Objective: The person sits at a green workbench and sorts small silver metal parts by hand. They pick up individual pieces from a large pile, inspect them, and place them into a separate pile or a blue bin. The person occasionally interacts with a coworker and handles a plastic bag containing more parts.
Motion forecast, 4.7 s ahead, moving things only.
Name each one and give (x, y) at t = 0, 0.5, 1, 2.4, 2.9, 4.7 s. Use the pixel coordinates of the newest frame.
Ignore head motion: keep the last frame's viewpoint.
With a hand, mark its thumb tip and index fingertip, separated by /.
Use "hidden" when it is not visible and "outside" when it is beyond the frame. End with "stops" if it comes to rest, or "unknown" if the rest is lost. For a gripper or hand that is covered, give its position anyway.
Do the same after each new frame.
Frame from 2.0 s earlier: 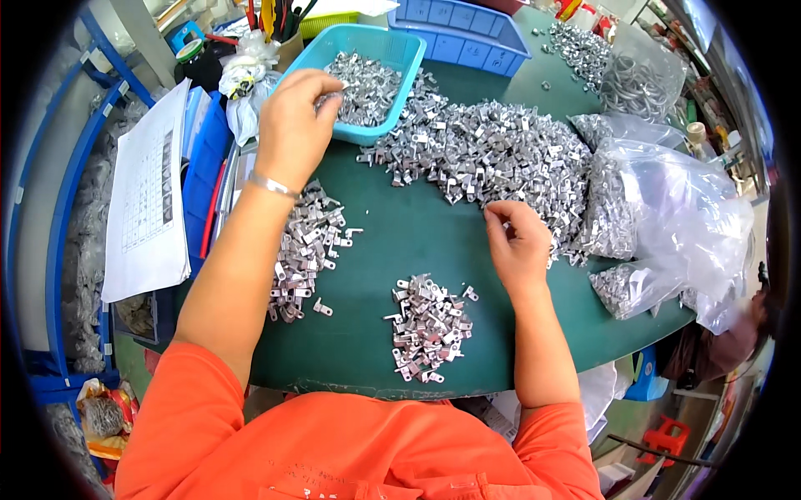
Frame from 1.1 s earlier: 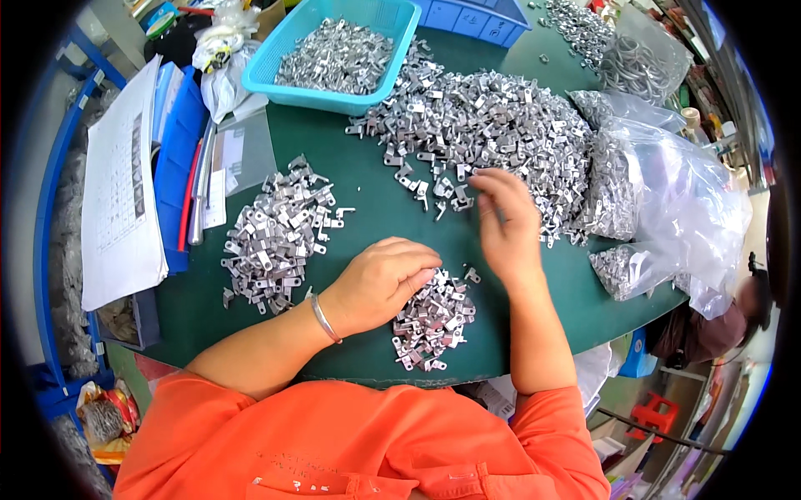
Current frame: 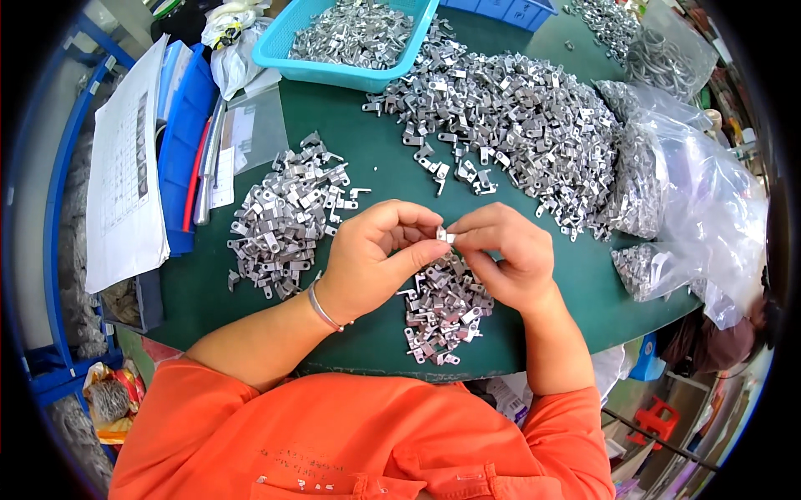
small silver metal bracket: hidden (443, 181) (435, 221) hidden hidden hidden
small silver metal bracket: hidden hidden (426, 171) (426, 171) (424, 170) (439, 238)
left hand: (436, 251)/(437, 226) (305, 161)/(301, 153) (421, 241)/(422, 209) (421, 228)/(423, 220) (310, 153)/(313, 145) (432, 244)/(432, 224)
right hand: (464, 240)/(458, 232) (450, 194)/(458, 192) (451, 231)/(453, 223) (446, 231)/(446, 223) (438, 182)/(430, 172) (454, 236)/(451, 232)

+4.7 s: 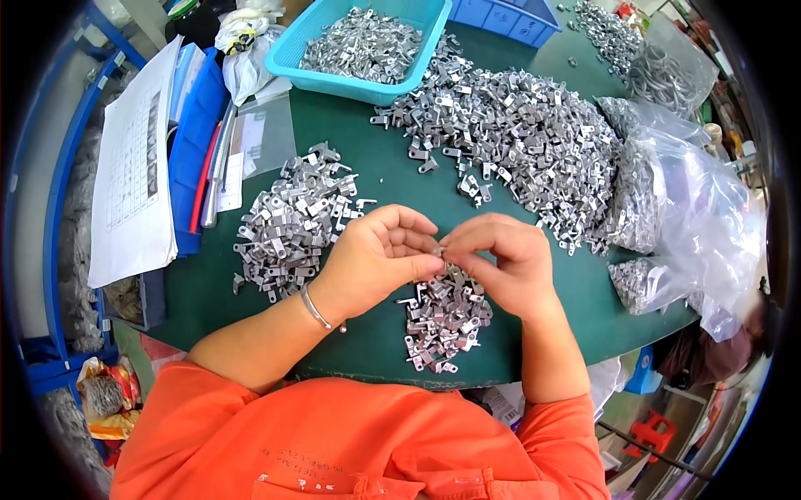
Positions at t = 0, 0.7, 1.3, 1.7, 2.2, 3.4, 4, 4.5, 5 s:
small silver metal bracket: hidden (477, 201) (444, 254) (462, 277) hidden hidden hidden hidden hidden
small silver metal bracket: hidden hidden (475, 203) (477, 205) (444, 244) hidden hidden hidden hidden
small silver metal bracket: hidden hidden hidden hidden (469, 187) (446, 238) hidden hidden hidden
small silver metal bracket: hidden hidden hidden hidden (488, 187) (488, 187) (471, 203) (450, 247) hidden
left hand: (435, 255)/(436, 236) (372, 197)/(378, 176) (434, 251)/(437, 241) (439, 282)/(449, 276) (434, 258)/(436, 235) (428, 246)/(433, 240) (435, 284)/(446, 282) (433, 250)/(438, 238) (427, 269)/(437, 270)
right hand: (456, 248)/(454, 244) (479, 212)/(487, 191) (460, 258)/(460, 244) (488, 206)/(490, 199) (456, 253)/(460, 242) (455, 240)/(446, 243) (485, 200)/(478, 197) (463, 249)/(458, 242) (483, 172)/(484, 164)

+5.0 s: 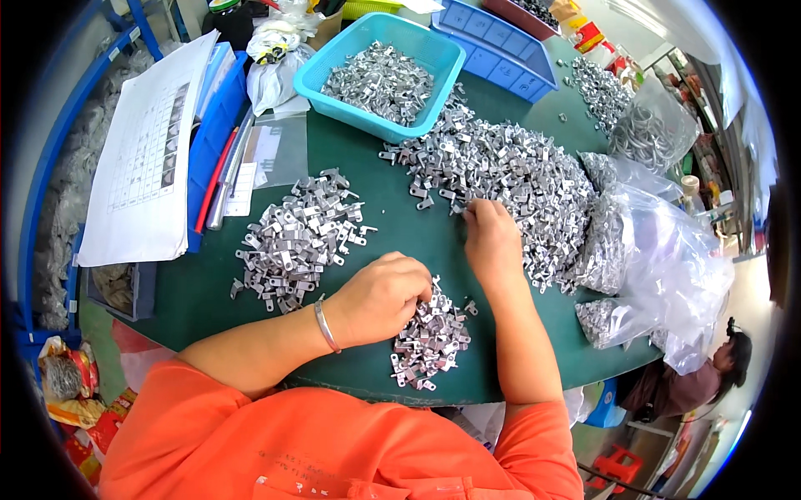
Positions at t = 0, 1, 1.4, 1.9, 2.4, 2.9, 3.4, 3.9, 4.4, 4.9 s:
small silver metal bracket: hidden (456, 211) (316, 180) hidden hidden hidden hidden hidden hidden hidden
small silver metal bracket: hidden hidden hidden hidden hidden (421, 200) (421, 200) (421, 200) (420, 193) (441, 239)
left hand: (415, 295)/(424, 297) (309, 190)/(308, 187) (317, 182)/(317, 176) (405, 265)/(414, 252) (408, 266)/(416, 230) (414, 268)/(421, 251) (392, 288)/(406, 272) (414, 258)/(414, 240) (311, 189)/(319, 188) (345, 199)/(349, 184)
right hand: (471, 214)/(472, 208) (471, 221)/(464, 210) (464, 223)/(463, 218) (460, 217)/(465, 211) (450, 224)/(451, 214) (451, 249)/(438, 250) (442, 270)/(435, 263) (433, 246)/(435, 229) (436, 196)/(432, 187) (449, 251)/(452, 237)

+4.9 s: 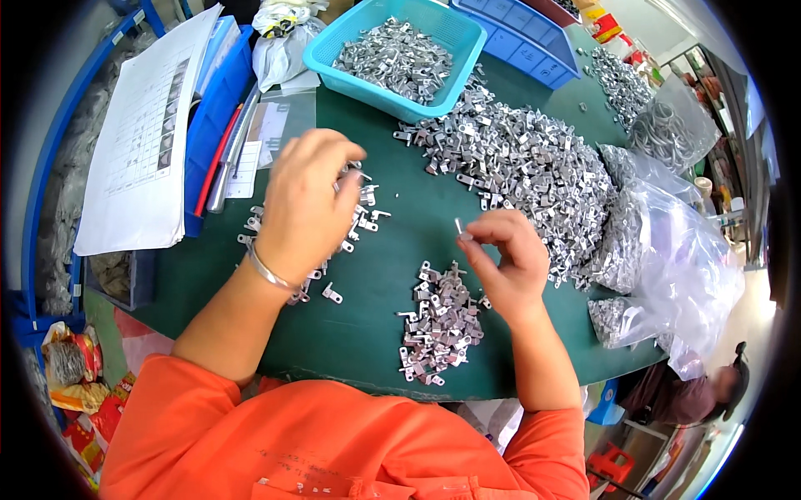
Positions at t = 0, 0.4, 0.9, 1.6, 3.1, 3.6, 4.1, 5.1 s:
small silver metal bracket: (459, 227) (443, 285) hidden hidden hidden hidden hidden hidden
small silver metal bracket: hidden (475, 188) (459, 222) hidden hidden hidden hidden hidden
left hand: (357, 181)/(362, 164) (436, 279)/(439, 274) (438, 256)/(442, 239) (431, 278)/(440, 273) (426, 285)/(437, 290) (432, 271)/(443, 272) (440, 269)/(447, 273) (404, 232)/(414, 220)
right hand: (467, 240)/(472, 225) (481, 207)/(477, 194) (463, 230)/(474, 214) (487, 207)/(495, 210) (492, 226)/(493, 225) (497, 216)/(505, 216) (496, 228)/(501, 221) (497, 223)/(499, 217)

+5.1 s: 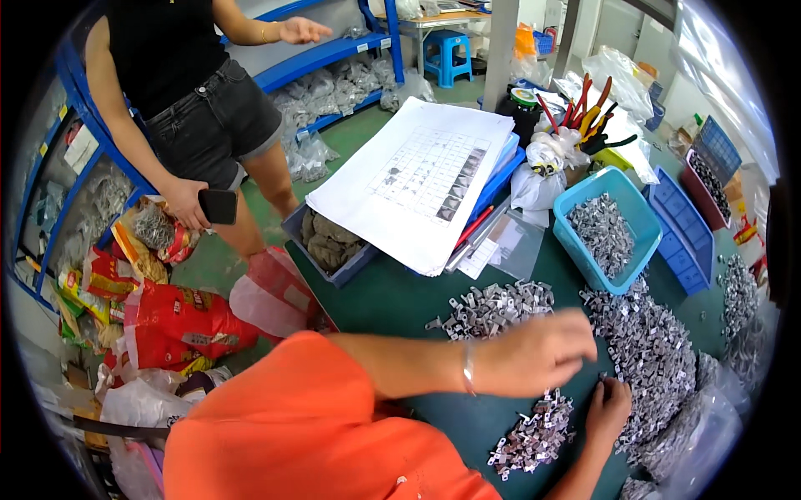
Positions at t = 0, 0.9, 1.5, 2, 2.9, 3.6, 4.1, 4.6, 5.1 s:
left hand: (575, 356)/(585, 351) (391, 180)/(394, 171) (391, 180)/(397, 171) (447, 186)/(450, 176) (512, 259)/(513, 260) (560, 316)/(563, 313) (635, 433)/(638, 428) (580, 474)/(583, 473) (555, 492)/(555, 490)
right hand: (604, 387)/(608, 383) (604, 386)/(607, 384) (604, 385)/(607, 384) (602, 387)/(606, 386) (601, 383)/(605, 382) (587, 374)/(587, 374) (640, 403)/(644, 401) unknown

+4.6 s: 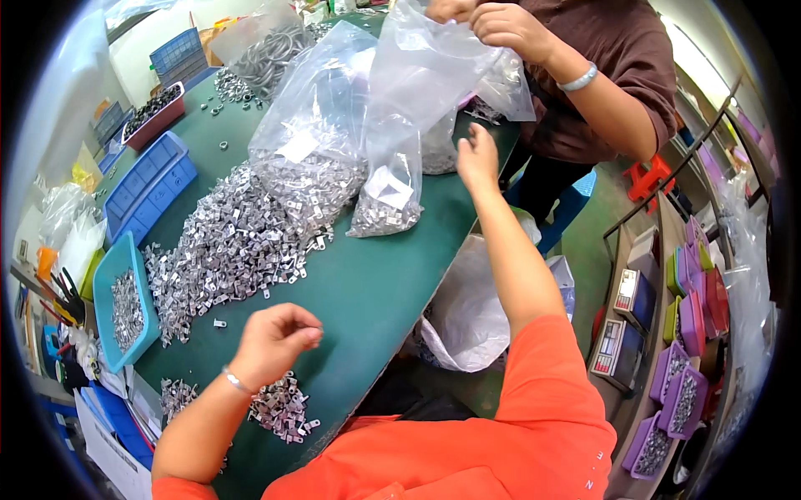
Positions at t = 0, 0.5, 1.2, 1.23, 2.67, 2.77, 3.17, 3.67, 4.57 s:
left hand: (317, 332)/(317, 327) (370, 325)/(368, 325) stops
right hand: (458, 145)/(467, 130) (426, 63)/(445, 28) (384, 128)/(394, 110) (395, 99)/(410, 82) (409, 107)/(405, 76) (419, 102)/(422, 75) (441, 121)/(425, 93) (469, 68)/(462, 67) (454, 108)/(444, 97)

